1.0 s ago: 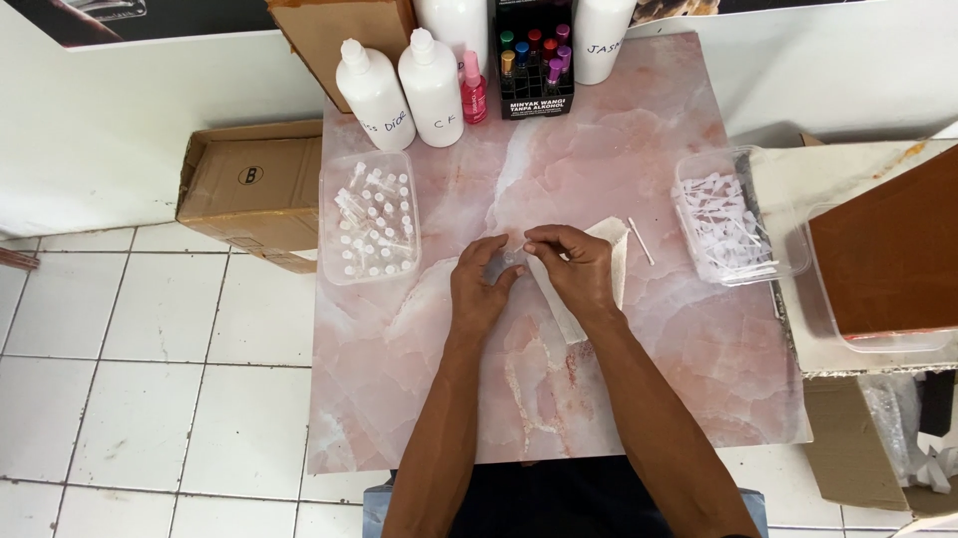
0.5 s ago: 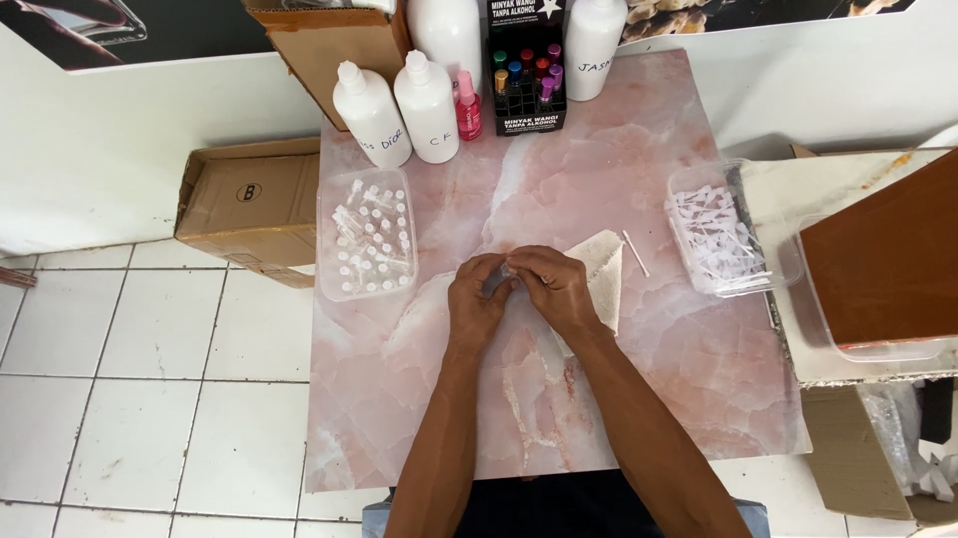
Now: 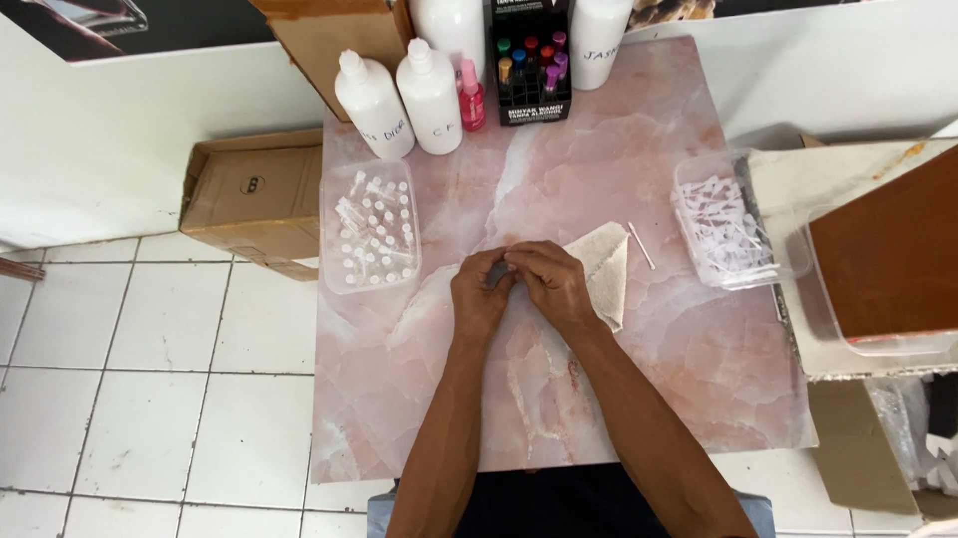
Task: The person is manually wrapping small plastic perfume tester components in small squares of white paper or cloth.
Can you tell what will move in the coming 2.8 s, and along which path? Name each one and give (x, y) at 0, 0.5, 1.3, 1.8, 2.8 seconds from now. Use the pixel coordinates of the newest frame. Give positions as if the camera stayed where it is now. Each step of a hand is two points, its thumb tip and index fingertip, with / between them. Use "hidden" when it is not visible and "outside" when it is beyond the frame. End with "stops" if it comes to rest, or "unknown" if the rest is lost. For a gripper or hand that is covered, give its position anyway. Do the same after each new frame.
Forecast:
right hand: (515, 258)/(503, 255) (519, 266)/(514, 245) (529, 273)/(523, 248) (533, 278)/(524, 261) (523, 282)/(522, 262)

